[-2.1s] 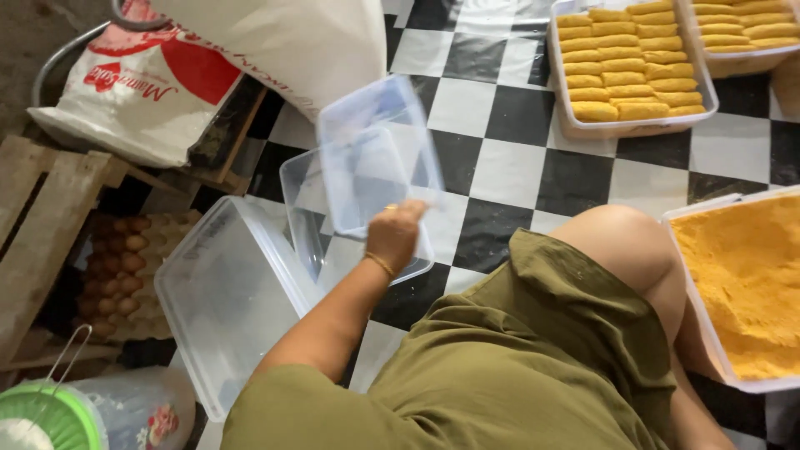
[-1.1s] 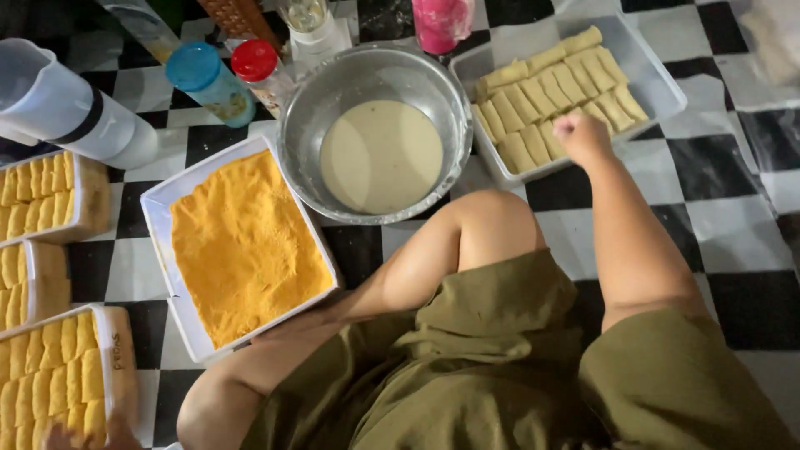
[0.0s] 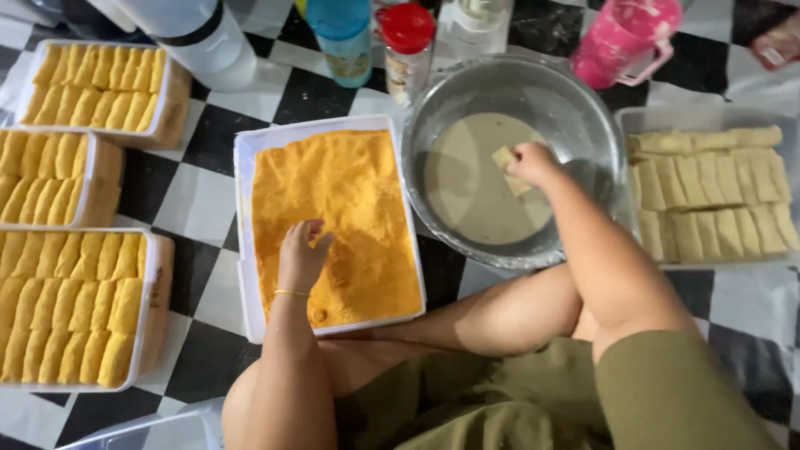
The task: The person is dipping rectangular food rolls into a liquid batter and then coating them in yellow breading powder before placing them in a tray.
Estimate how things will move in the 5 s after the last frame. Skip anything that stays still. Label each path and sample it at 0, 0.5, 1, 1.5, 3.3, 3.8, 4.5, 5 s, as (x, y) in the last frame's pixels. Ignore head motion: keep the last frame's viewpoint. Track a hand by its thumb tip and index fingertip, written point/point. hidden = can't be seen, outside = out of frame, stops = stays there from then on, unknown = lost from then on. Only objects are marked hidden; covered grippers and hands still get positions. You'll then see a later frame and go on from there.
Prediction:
rectangular food roll: (511, 170) (487, 164) (505, 148) (403, 217) (360, 246) (333, 218) (329, 165) (329, 165)
rectangular food roll: hidden hidden hidden hidden hidden (508, 178) (534, 172) (374, 245)
left hand: (331, 237)/(320, 224) (342, 240)/(333, 227) (373, 250)/(366, 230) (339, 225)/(332, 230) (367, 236)/(360, 235) (331, 218)/(321, 205) (362, 240)/(339, 223) (365, 224)/(369, 232)
right hand: (510, 165)/(515, 159) (474, 152)/(471, 151) (485, 151)/(492, 130) (413, 217)/(399, 201) unknown

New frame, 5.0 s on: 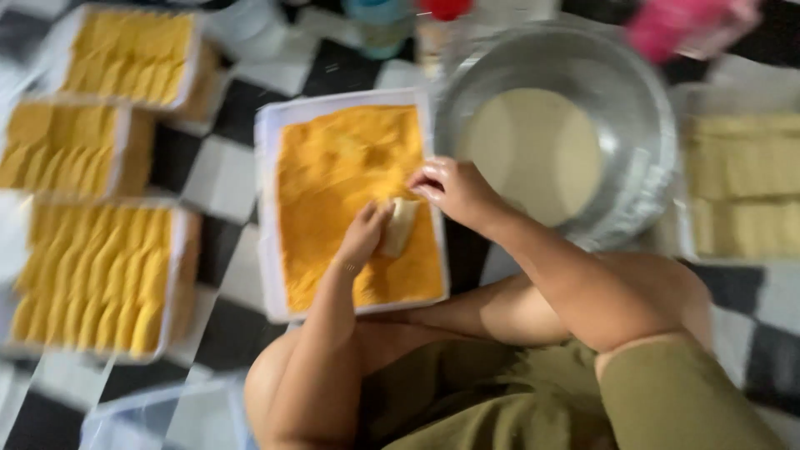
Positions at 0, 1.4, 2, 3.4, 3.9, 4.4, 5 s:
rectangular food roll: (398, 228) (307, 149) stops
rectangular food roll: hidden (652, 101) (544, 139) (392, 208) (379, 214) (400, 217) (368, 203)
rectangular food roll: hidden hidden hidden hidden hidden (732, 112) (535, 154)
left hand: (388, 206)/(392, 214) (332, 184)/(328, 199) (348, 183)/(346, 175) (395, 228)/(379, 209) (353, 198)/(355, 208) (400, 229)/(390, 200) (380, 206)/(368, 212)
right hand: (418, 191)/(413, 186) (621, 109)/(631, 98) (543, 123)/(532, 125) (426, 164)/(419, 153) (756, 165)/(756, 173) (746, 106)/(725, 104) (532, 152)/(535, 142)

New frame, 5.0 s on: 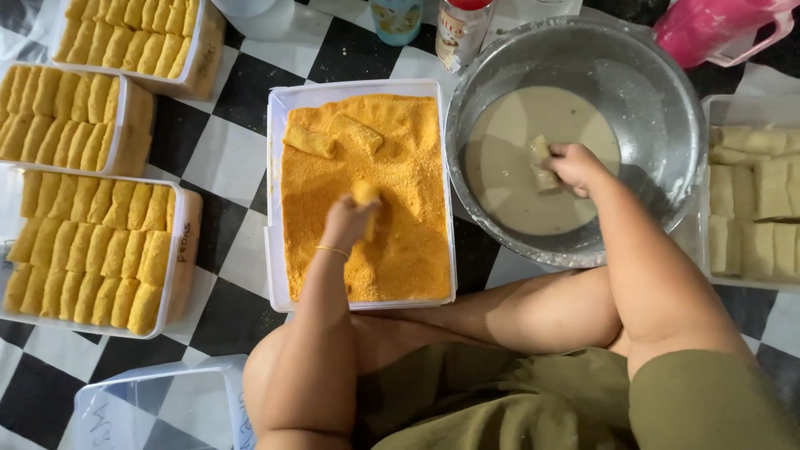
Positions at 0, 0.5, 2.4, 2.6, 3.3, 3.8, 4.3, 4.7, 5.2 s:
rectangular food roll: (365, 200) (316, 157) stops
rectangular food roll: (542, 164) (563, 153) (395, 203) (383, 204) (410, 130) stops
rectangular food roll: hidden hidden (740, 122) (571, 146) (570, 128) (480, 180) (405, 211) (396, 210) (393, 207)
left hand: (378, 203)/(365, 207) (354, 196)/(301, 192) (396, 228)/(383, 218) (394, 209)/(380, 206) (407, 224)/(375, 197) (387, 215)/(363, 200) (407, 237)/(386, 204) (383, 191)/(364, 188) (400, 220)/(378, 208)
right hand: (540, 162)/(544, 151) (567, 166)/(574, 160) (760, 118)/(738, 114) (567, 150)/(578, 137) (556, 121)/(568, 100) (485, 201)/(470, 161) (492, 142)/(490, 131) (746, 194)/(742, 199) (695, 199)/(694, 197)

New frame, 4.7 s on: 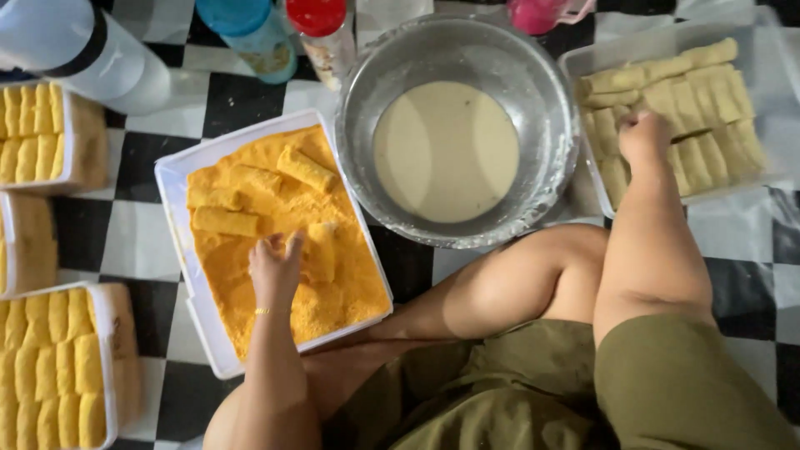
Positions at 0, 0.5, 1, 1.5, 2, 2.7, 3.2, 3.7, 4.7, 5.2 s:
rectangular food roll: (321, 252) (317, 251) (316, 261) (234, 215) (244, 212) stops
rectangular food roll: hidden hidden (597, 102) (457, 156) (443, 117) (328, 252) (328, 252) (310, 240) (283, 182) (283, 182)
rectangular food roll: hidden hidden hidden hidden hidden hidden hidden (618, 136) (441, 150) (457, 134)
left hand: (300, 240)/(282, 243) (327, 261)/(302, 257) (341, 262)/(317, 266) (254, 236)/(201, 225) (350, 271)/(317, 253) (308, 236)/(316, 252) (294, 237)/(276, 245) (328, 245)/(311, 250) (328, 240)/(317, 232) (335, 258)/(289, 249)
right hand: (622, 124)/(621, 129) (589, 140)/(589, 138) (582, 87)/(576, 77) (450, 154)/(452, 141) (446, 131)/(452, 108) (341, 227)/(336, 232) (626, 171)/(634, 170) (618, 139)/(623, 127) (429, 141)/(422, 126) (454, 148)/(445, 109)

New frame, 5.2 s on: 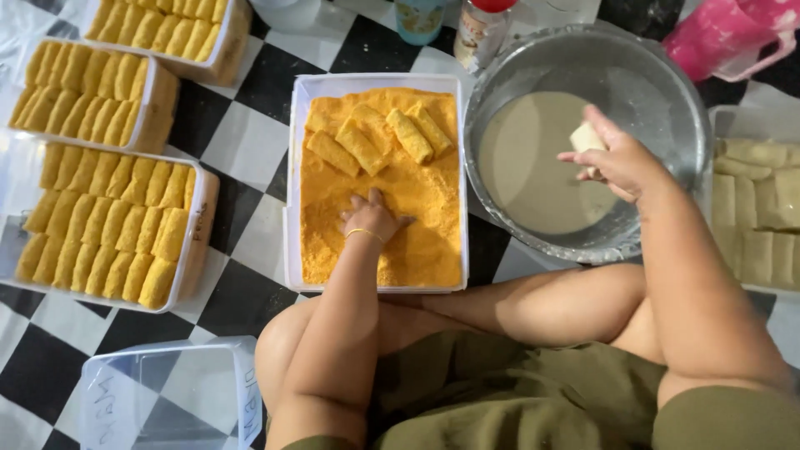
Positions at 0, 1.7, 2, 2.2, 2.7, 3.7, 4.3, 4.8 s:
rectangular food roll: (591, 148) (434, 215) (398, 198) (417, 193) (337, 151) (332, 169) stops
rectangular food roll: hidden hidden (591, 153) (575, 166) (597, 121) (422, 229) (409, 210) (425, 198)
left hand: (415, 219)/(375, 194) (420, 221)/(422, 200) (397, 219)/(403, 209) (413, 214)/(405, 193) (368, 189)/(343, 186) (424, 246)/(404, 223) (382, 187)/(377, 201) (426, 220)/(419, 194)

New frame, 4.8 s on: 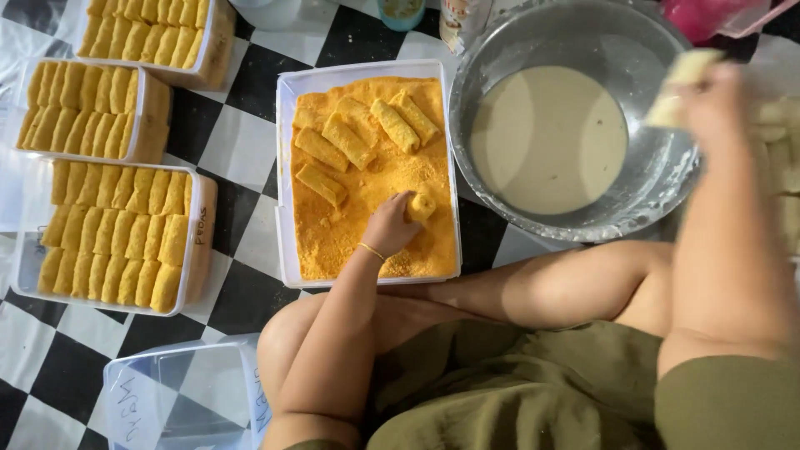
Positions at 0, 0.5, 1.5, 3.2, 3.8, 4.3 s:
rectangular food roll: (420, 205) (377, 170) (364, 126) stops
rectangular food roll: (681, 87) (559, 148) (433, 230) (339, 166) (343, 177) (343, 177)
rectangular food roll: hidden hidden hidden (653, 86) (562, 141) (611, 86)
left hand: (422, 228)/(414, 201) (379, 170)/(366, 157) (405, 206)/(400, 216) (362, 171)/(331, 170) (376, 168)/(375, 156) (418, 208)/(409, 220)
right hand: (674, 90)/(691, 80) (569, 137)/(562, 129) (446, 219)/(432, 211) (662, 83)/(665, 82) (568, 131)/(561, 132) (589, 88)/(606, 63)

